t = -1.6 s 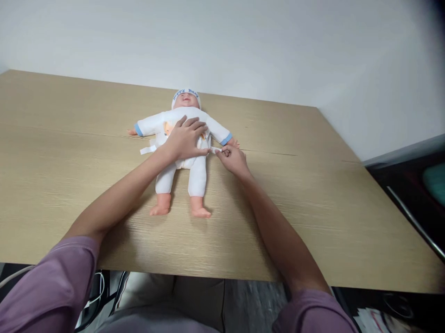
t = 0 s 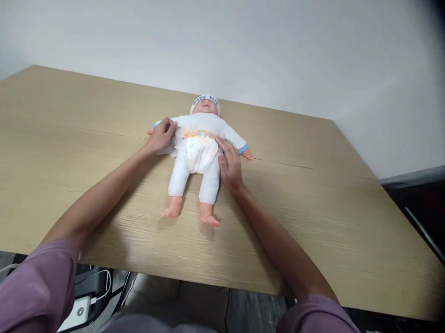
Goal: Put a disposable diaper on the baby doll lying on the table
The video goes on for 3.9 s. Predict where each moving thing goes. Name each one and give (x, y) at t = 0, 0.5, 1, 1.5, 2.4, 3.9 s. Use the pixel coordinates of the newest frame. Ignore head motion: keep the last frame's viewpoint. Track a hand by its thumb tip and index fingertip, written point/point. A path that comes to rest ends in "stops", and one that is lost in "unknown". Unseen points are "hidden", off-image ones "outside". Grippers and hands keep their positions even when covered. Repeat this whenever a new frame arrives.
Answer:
left hand: (180, 122)/(174, 132) (166, 147)/(160, 151) (195, 124)/(193, 136) (191, 126)/(183, 132) (197, 174)/(187, 170) (199, 170)/(195, 166)
right hand: (221, 155)/(214, 139) (190, 135)/(192, 129) (187, 135)/(189, 122) (199, 130)/(194, 123) (203, 174)/(204, 173) (206, 167)/(209, 173)

